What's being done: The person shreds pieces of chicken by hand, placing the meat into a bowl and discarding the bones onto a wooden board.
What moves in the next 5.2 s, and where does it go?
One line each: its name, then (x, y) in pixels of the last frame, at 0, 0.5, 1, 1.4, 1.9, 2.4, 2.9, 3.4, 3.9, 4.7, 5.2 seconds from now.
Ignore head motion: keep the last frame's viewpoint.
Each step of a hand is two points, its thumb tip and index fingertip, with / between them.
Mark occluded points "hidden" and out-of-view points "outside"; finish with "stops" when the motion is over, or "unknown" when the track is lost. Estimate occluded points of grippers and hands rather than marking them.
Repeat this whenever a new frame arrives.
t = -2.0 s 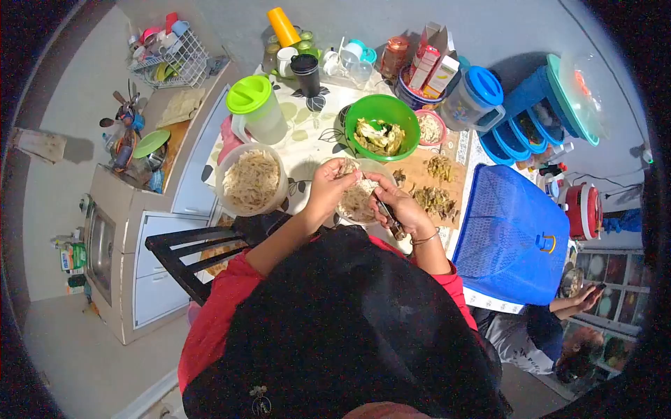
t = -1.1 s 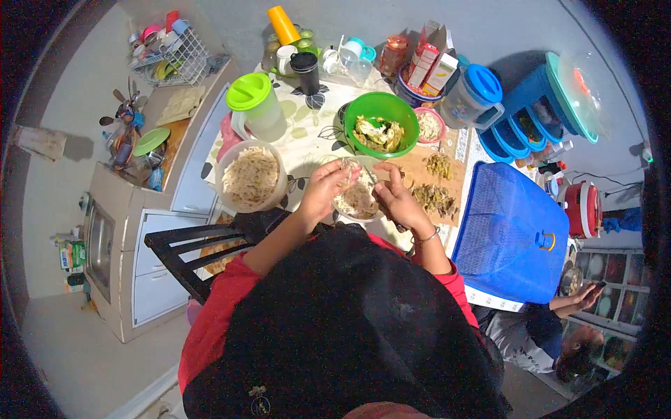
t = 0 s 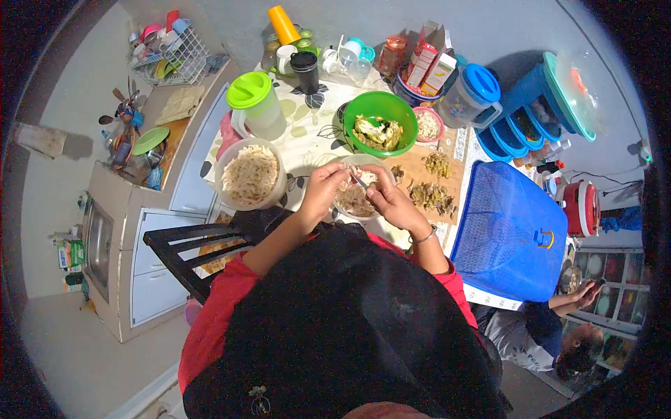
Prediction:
small knife with dark handle: (371, 196) (374, 199) (384, 209) (373, 197) (377, 204) (374, 205) (377, 206) (378, 209) (381, 211) (376, 204) (368, 200)
small bony chicken piece: (349, 174) (352, 177) (354, 177) (352, 168) (349, 166) (346, 163) (353, 177) (353, 188) (352, 185) (348, 173) (339, 167)
left hand: (347, 172)/(354, 172) (349, 173)/(355, 173) (350, 172)/(357, 170) (353, 177)/(359, 163) (348, 176)/(354, 160) (337, 165)/(345, 152) (350, 191)/(362, 168) (350, 198)/(367, 178) (352, 194)/(366, 177) (340, 169)/(350, 165) (340, 167)/(343, 161)
right hand: (370, 190)/(363, 171) (374, 193)/(363, 176) (381, 198)/(367, 185) (370, 191)/(364, 172) (371, 184)/(361, 169) (368, 191)/(361, 175) (371, 197)/(360, 183) (370, 201)/(359, 191) (370, 197)/(358, 190) (371, 191)/(365, 179) (366, 198)/(357, 175)

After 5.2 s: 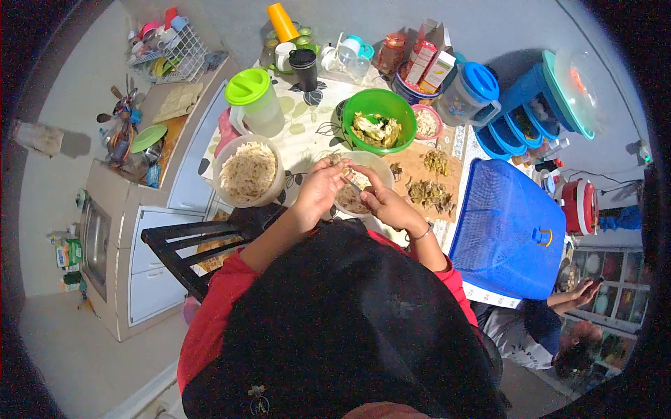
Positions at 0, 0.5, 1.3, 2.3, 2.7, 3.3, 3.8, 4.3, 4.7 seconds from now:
small knife with dark handle: (367, 197) (371, 199) (374, 205) (364, 201) (370, 195) (367, 204) (423, 220) (422, 213) (422, 210)
small bony chicken piece: (338, 163) (342, 165) (346, 165) (347, 162) (349, 163) (352, 170) (422, 191) stops
left hand: (339, 163)/(342, 158) (343, 167)/(345, 159) (340, 165)/(347, 162) (343, 163)/(349, 154) (343, 166)/(346, 156) (334, 161)/(354, 156) (367, 179)/(376, 180) (362, 163)/(368, 161) (375, 185)/(386, 175)
right hand: (365, 195)/(356, 171) (366, 188)/(357, 168) (367, 187)/(364, 175) (360, 181)/(353, 160) (369, 176)/(358, 162) (362, 186)/(356, 168) (423, 200)/(423, 188) (426, 203)/(430, 196) (422, 206)/(427, 200)

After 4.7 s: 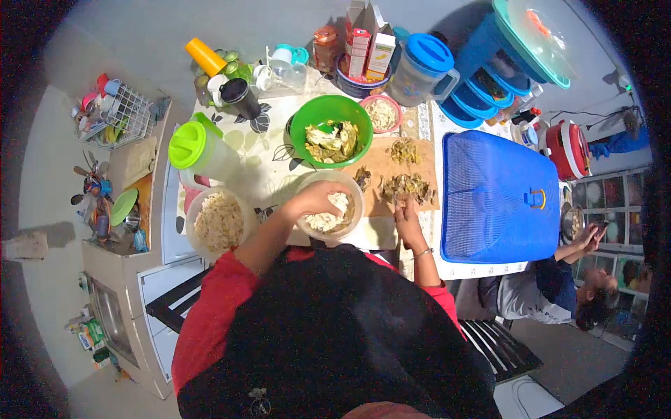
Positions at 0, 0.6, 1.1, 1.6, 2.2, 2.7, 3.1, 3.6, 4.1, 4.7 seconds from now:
small knife with dark handle: (399, 213) (399, 219) (399, 221) (366, 217) (340, 227) (336, 228) (346, 221) (328, 230) (340, 223) (340, 230)
chicken piece with yellowish skin: (347, 137) (348, 134) (345, 141) (334, 161) (316, 208) (305, 217) (300, 215) (297, 218) (294, 217) (290, 216)
left hand: (341, 208)/(349, 194) (339, 156)/(343, 155) (342, 154)/(342, 150) (336, 167)/(340, 157) (316, 206)/(314, 194) (311, 213)/(308, 198) (306, 209)/(301, 193) (305, 212)/(298, 191) (295, 209)/(298, 191) (285, 203)/(300, 191)
right hand: (398, 208)/(401, 200) (399, 220)/(398, 214) (398, 216)/(396, 212) (363, 200)/(357, 177) (332, 214)/(322, 194) (327, 215)/(318, 202) (339, 205)/(330, 192) (321, 218)/(309, 202) (331, 209)/(318, 194) (333, 217)/(319, 200)

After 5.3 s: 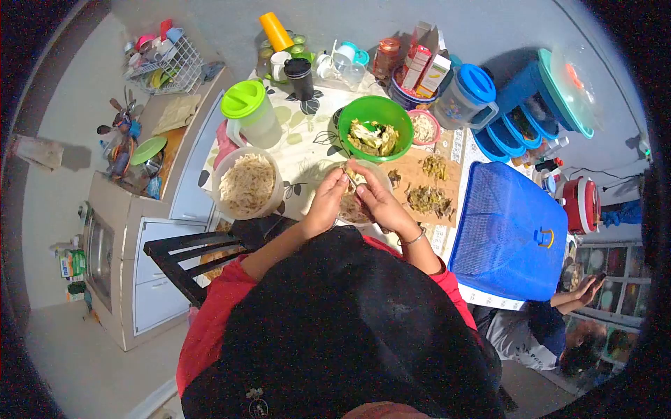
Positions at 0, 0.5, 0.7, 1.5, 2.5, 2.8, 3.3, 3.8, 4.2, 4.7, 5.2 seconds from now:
small knife with dark handle: (364, 199) (368, 197) (365, 200) (377, 208) (376, 215) (428, 214) (382, 224) (374, 223) (381, 215) (373, 220) (367, 220)
chicken piece with yellowish skin: (348, 179) (347, 182) (344, 184) (343, 194) (344, 195) (345, 194) (359, 188) (355, 189) (354, 187) (347, 189) (343, 192)
left hand: (346, 176)/(355, 165) (348, 173)/(352, 168) (350, 179)/(350, 174) (347, 182)/(349, 181) (349, 194)/(356, 179) (344, 192)/(352, 178) (357, 192)/(361, 174) (352, 192)/(356, 176) (343, 184)/(353, 176) (350, 188)/(350, 182) (344, 189)/(346, 186)
right hand: (358, 190)/(352, 167) (367, 191)/(363, 166) (362, 199)/(355, 176) (367, 190)/(360, 176) (368, 195)/(359, 183) (422, 197)/(424, 186) (375, 204)/(368, 188) (368, 205)/(360, 193) (375, 196)/(367, 186) (366, 202)/(357, 192) (360, 201)/(352, 189)

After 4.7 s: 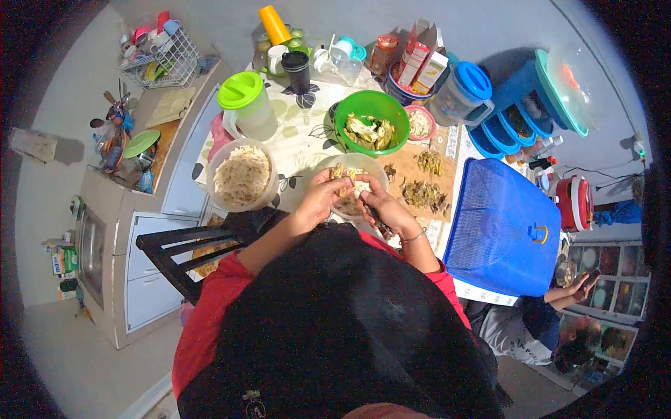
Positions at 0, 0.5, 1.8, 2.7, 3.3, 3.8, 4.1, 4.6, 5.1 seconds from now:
left hand: (348, 180)/(348, 174) (342, 180)/(344, 177) (337, 171)/(345, 167) (345, 174)/(348, 170) (342, 175)/(346, 171) (346, 178)/(346, 167) (344, 179)/(345, 169) (344, 185)/(348, 177) (335, 178)/(338, 169)

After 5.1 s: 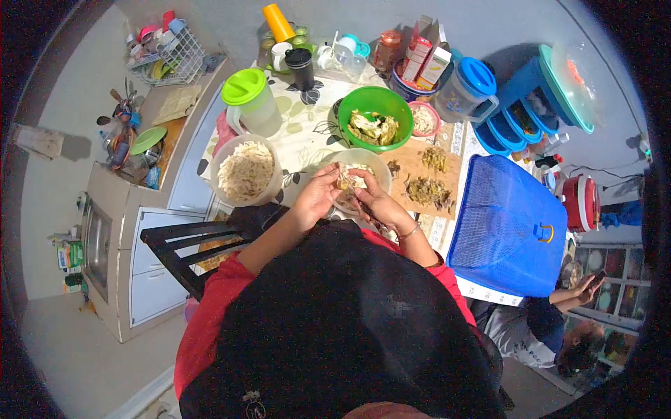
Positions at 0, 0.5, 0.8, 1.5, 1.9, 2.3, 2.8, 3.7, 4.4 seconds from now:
small knife with dark handle: (366, 208) (366, 203) (369, 197) (361, 198) (368, 199) (370, 198) (444, 220) (377, 209) (368, 204)
chicken piece with yellowish skin: (345, 181) (342, 175) (339, 174) (340, 175) (337, 174) (343, 170) (346, 181) (358, 173) (344, 175)
left hand: (336, 172)/(339, 164) (335, 171)/(338, 163) (334, 169)/(340, 161) (336, 170)/(339, 161) (332, 166)/(337, 160) (344, 170)/(342, 159) (341, 177)/(345, 172) (354, 176)/(356, 165) (345, 173)/(346, 169)
right hand: (357, 190)/(351, 178) (361, 185)/(351, 168) (366, 180)/(361, 165) (354, 185)/(346, 170) (361, 181)/(352, 167) (364, 180)/(353, 167) (447, 196)/(450, 183) (370, 190)/(362, 177) (362, 185)/(353, 175)

